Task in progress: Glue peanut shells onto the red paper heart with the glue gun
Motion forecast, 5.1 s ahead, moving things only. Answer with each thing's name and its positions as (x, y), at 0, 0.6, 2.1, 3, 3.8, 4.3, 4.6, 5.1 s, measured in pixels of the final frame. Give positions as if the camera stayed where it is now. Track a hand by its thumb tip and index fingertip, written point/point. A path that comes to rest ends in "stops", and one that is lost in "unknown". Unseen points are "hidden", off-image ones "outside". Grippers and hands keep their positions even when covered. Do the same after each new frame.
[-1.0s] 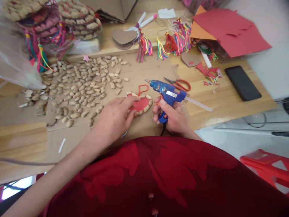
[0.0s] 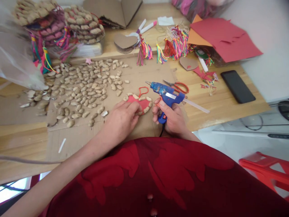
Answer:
blue hot glue gun: (168, 96) (161, 107) (149, 126) (149, 123) (147, 123) (147, 121) (148, 120) (150, 122)
peanut shell half: hidden (111, 113) (106, 123) (107, 121) (105, 120) stops
left hand: (137, 115)/(139, 115) (114, 120)/(113, 110) (104, 130)/(104, 120) (104, 127)/(105, 118) (102, 125)/(103, 118) (101, 126)/(102, 118) (100, 125)/(102, 118) (101, 126)/(102, 115)
right hand: (159, 100)/(156, 104) (156, 116)/(150, 117) (142, 140)/(144, 143) (142, 134)/(147, 142) (140, 134)/(145, 142) (141, 133)/(145, 140) (141, 131)/(145, 139) (141, 132)/(140, 137)

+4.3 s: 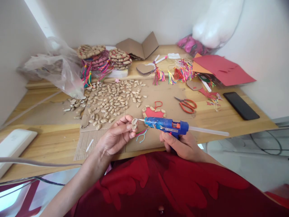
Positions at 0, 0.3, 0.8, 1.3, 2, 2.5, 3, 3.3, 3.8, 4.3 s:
blue hot glue gun: (168, 127) (168, 126) (171, 126) (169, 130) (166, 133) (166, 133) (167, 133) (167, 133) (167, 132) (171, 126)
peanut shell half: (135, 123) (134, 123) (134, 123) (133, 121) (135, 119) (135, 119) (135, 119) (135, 119) (134, 119) (129, 115)
left hand: (133, 127)/(132, 122) (133, 127)/(132, 122) (133, 127)/(132, 120) (132, 125)/(133, 115) (136, 123)/(133, 115) (136, 123)/(132, 116) (135, 123)/(132, 115) (135, 123)/(131, 115) (135, 122)/(131, 117) (128, 118)/(125, 114)
right hand: (163, 135)/(165, 143) (163, 134)/(164, 143) (165, 133)/(162, 139) (164, 138)/(163, 143) (161, 144)/(160, 145) (160, 144)/(164, 148) (161, 144)/(166, 147) (161, 143)/(166, 146) (161, 143)/(167, 146) (166, 132)/(164, 136)

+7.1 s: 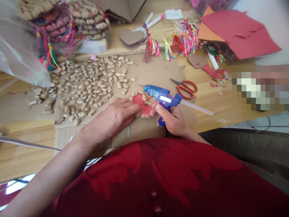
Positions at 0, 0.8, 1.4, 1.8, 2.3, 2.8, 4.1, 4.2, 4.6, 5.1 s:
blue hot glue gun: (163, 98) (163, 97) (163, 97) (163, 97) (163, 97) (163, 97) (162, 96) (167, 97) (167, 102) (177, 97)
red paper heart with tassel: (143, 105) (142, 105) (142, 106) (141, 106) (142, 105) (142, 105) (140, 106) (142, 106) (141, 106) (139, 112)
peanut shell half: hidden (138, 115) (136, 115) hidden hidden hidden hidden hidden (135, 115) (149, 117)
left hand: (137, 114)/(136, 118) (137, 115)/(139, 118) (133, 114)/(139, 112) (137, 114)/(139, 116) (136, 115)/(138, 117) (137, 117)/(139, 118) (138, 119)/(140, 118) (137, 118)/(140, 117) (126, 117)/(130, 113) (137, 129)/(145, 129)
right hand: (157, 105)/(153, 113) (156, 104)/(153, 112) (156, 104)/(153, 113) (156, 103)/(152, 113) (156, 103)/(153, 112) (156, 103)/(152, 112) (156, 102)/(152, 108) (159, 102)/(155, 107) (160, 109)/(155, 113) (168, 101)/(162, 105)

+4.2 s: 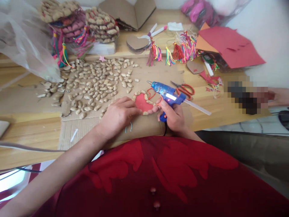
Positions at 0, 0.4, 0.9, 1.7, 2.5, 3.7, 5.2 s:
blue hot glue gun: (168, 95) (168, 100) (176, 96) (165, 101) (167, 100) (167, 102) (170, 102)
red paper heart with tassel: (144, 103) (143, 104) (142, 109) stops
peanut shell half: hidden (137, 111) (150, 113) stops
peanut shell half: hidden hidden (130, 110) (130, 110) (130, 121) (126, 125) (123, 119)
left hand: (140, 114)/(142, 113) (129, 113)/(133, 109) (140, 123)/(147, 124) (111, 112)/(114, 109) (127, 119)/(129, 122) (126, 124)/(129, 124) (124, 120)/(123, 120)
right hand: (161, 99)/(157, 104) (161, 105)/(156, 110) (168, 99)/(163, 103) (158, 105)/(154, 112) (161, 105)/(156, 109) (159, 106)/(156, 110) (163, 106)/(159, 108)

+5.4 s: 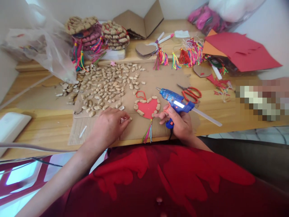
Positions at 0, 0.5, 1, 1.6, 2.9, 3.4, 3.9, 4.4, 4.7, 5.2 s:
blue hot glue gun: (177, 102) (173, 103) (178, 104) (163, 107) (167, 122) (167, 128) stops
peanut shell half: (130, 119) (129, 118) (131, 118) (142, 131) (126, 121) (124, 119) (125, 120) stops
left hand: (128, 119)/(129, 120) (127, 119)/(127, 120) (128, 120)/(128, 121) (142, 135)/(143, 132) (125, 124)/(130, 125) (123, 124)/(126, 120) (124, 125)/(126, 119) stops
right hand: (169, 107)/(165, 109) (165, 108)/(162, 111) (170, 108)/(165, 111) (146, 129)/(150, 115) (157, 134)/(156, 143) (159, 138)/(156, 145) stops

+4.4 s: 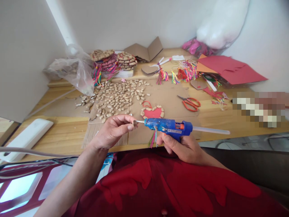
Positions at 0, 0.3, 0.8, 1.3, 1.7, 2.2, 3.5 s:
peanut shell half: (135, 122) (136, 123) (136, 124) (136, 123) (135, 124) (136, 124) (131, 110)
left hand: (135, 126)/(135, 123) (135, 126)/(135, 123) (135, 127)/(135, 123) (135, 127)/(136, 123) (135, 127)/(136, 123) (136, 127)/(137, 123) (133, 113)/(132, 114)
right hand: (163, 136)/(161, 144) (163, 136)/(161, 145) (163, 136)/(160, 145) (163, 136)/(159, 145) (162, 138)/(160, 146) (161, 139)/(160, 146) (166, 131)/(163, 139)

